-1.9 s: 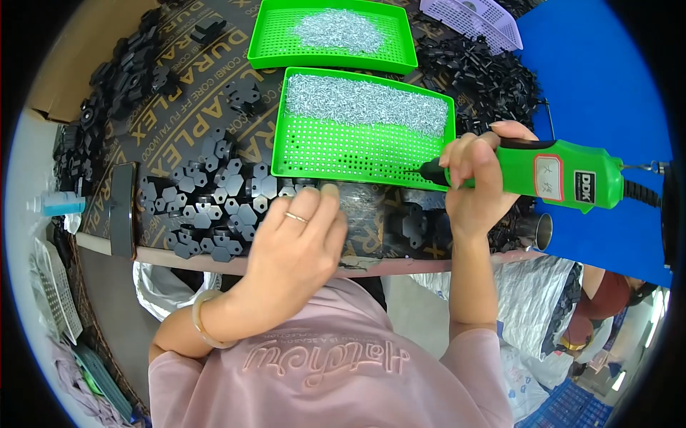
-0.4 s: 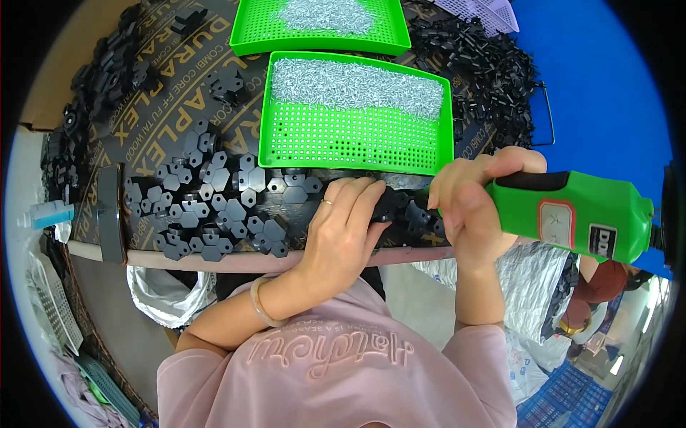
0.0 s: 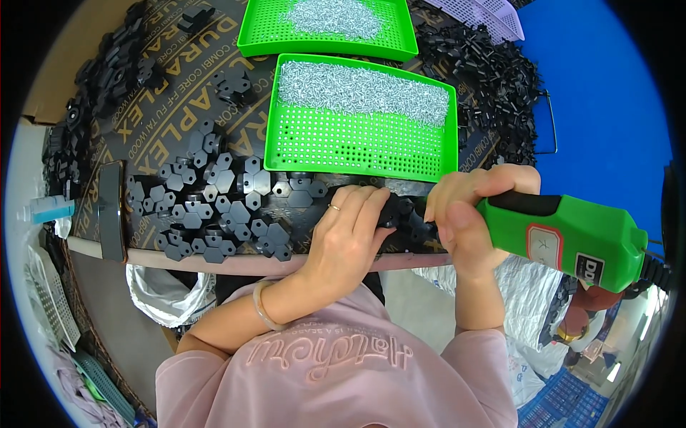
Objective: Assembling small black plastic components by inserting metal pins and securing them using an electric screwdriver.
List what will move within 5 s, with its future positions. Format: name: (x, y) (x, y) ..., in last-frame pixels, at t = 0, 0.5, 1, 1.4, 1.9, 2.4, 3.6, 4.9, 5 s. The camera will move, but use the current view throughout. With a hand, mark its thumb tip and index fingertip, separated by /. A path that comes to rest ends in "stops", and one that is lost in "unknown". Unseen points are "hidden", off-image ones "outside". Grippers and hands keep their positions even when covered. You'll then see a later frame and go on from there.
green electric screwdriver: (549, 235) (548, 166) (583, 207) (542, 264) (520, 270) (548, 167) (574, 251) (545, 178) (542, 175)
black hexagonal plastic hinge: (300, 193) (300, 193) (300, 193) (300, 193) (300, 193) (314, 194) (382, 214) stops
left hand: (383, 229)/(388, 191) (383, 229)/(383, 193) (383, 229)/(384, 190) (381, 227)/(386, 190) (380, 229)/(387, 191) (302, 218)/(297, 179) (376, 230)/(372, 193) (379, 240)/(380, 186) (375, 239)/(380, 190)
right hand: (444, 204)/(489, 183) (479, 124)/(504, 103) (523, 157)/(549, 134) (404, 237)/(459, 192) (390, 235)/(443, 205) (461, 127)/(490, 99) (491, 214)/(531, 172) (452, 141)/(490, 117) (450, 140)/(484, 116)

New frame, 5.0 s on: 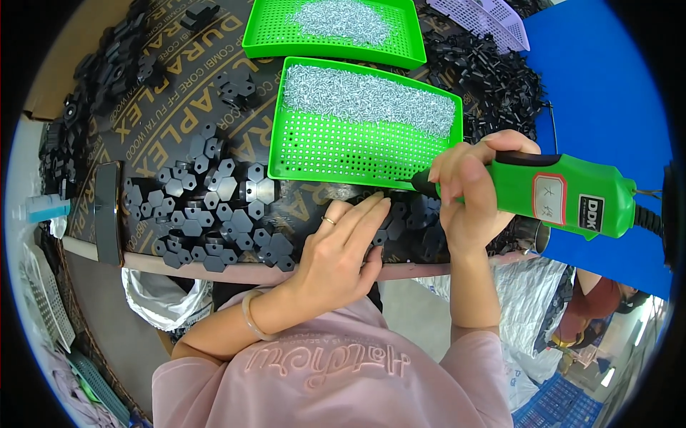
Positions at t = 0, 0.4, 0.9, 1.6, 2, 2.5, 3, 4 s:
green electric screwdriver: (547, 193) (546, 196) (578, 298) (526, 304) (591, 270) (542, 192) (539, 195) (546, 243)
black hexagonal plastic hinge: (274, 248) (274, 248) (274, 248) (274, 248) (274, 248) (318, 234) (360, 221) (369, 220)
left hand: (376, 249)/(384, 200) (378, 245)/(382, 203) (378, 244)/(383, 204) (375, 243)/(384, 204) (364, 288)/(373, 235) (333, 258)/(345, 213) (349, 245)/(356, 201) (358, 239)/(365, 198)
right hand: (458, 154)/(493, 132) (454, 156)/(492, 136) (522, 281)/(555, 230) (420, 270)/(472, 250) (572, 307)/(574, 182) (454, 158)/(480, 125) (449, 160)/(483, 133) (425, 220)/(473, 186)

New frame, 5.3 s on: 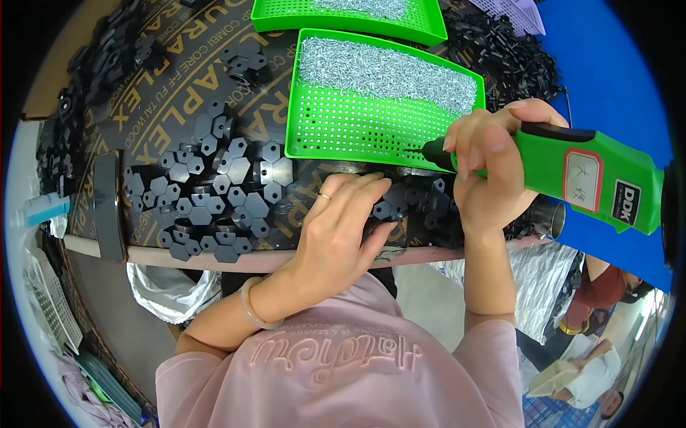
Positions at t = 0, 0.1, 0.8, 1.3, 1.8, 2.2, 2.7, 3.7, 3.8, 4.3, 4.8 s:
green electric screwdriver: (571, 171) (577, 173) (558, 291) (562, 273) (605, 201) (577, 162) (573, 161) (567, 275) (565, 271) (605, 196) (572, 182)
black hexagonal plastic hinge: (393, 201) (394, 200) (394, 197) (402, 198) (407, 209) (407, 209) (407, 209) hidden hidden hidden hidden
black hexagonal plastic hinge: (275, 171) (275, 171) (275, 171) (275, 171) (291, 187) (302, 197) (364, 212) (378, 205) (383, 203) (399, 208) (413, 212)
left hand: (384, 222)/(388, 182) (383, 222)/(387, 181) (380, 222)/(388, 180) (390, 228)/(392, 186) (276, 212)/(274, 144) (307, 218)/(290, 166) (355, 253)/(356, 188) (369, 224)/(364, 189) (368, 225)/(365, 188) (389, 237)/(385, 191) (401, 236)/(401, 191)
right hand: (482, 121)/(519, 98) (496, 123)/(527, 96) (410, 253)/(450, 216) (442, 272)/(501, 196) (567, 164)/(572, 114) (496, 106)/(525, 86) (492, 107)/(515, 84) (425, 231)/(492, 189) (422, 234)/(475, 200) (542, 152)/(569, 115) (485, 131)/(514, 104)

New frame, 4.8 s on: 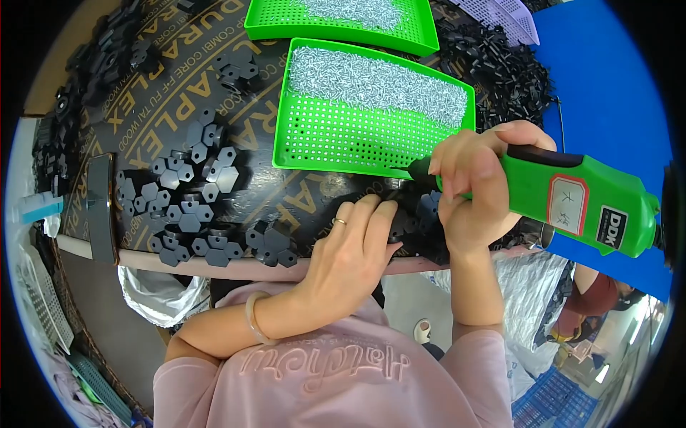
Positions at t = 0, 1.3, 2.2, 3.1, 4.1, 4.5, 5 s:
green electric screwdriver: (560, 195) (530, 317) (567, 174) (586, 294) (601, 256) (549, 175) (604, 257)
black hexagonal plastic hinge: (271, 243) (271, 243) hidden (357, 213) (360, 211) stops
left hand: (389, 246)/(389, 202) (378, 241)/(385, 201) (300, 253)/(306, 216) (352, 231)/(352, 188) (356, 233)/(353, 188) (352, 236)/(347, 190) (357, 235)/(352, 194)
right hand: (473, 145)/(503, 118) (403, 268)/(456, 244) (496, 122)/(517, 95) (502, 293)/(542, 203) (535, 222)/(557, 145) (457, 132)/(484, 101) (548, 226)/(562, 160)

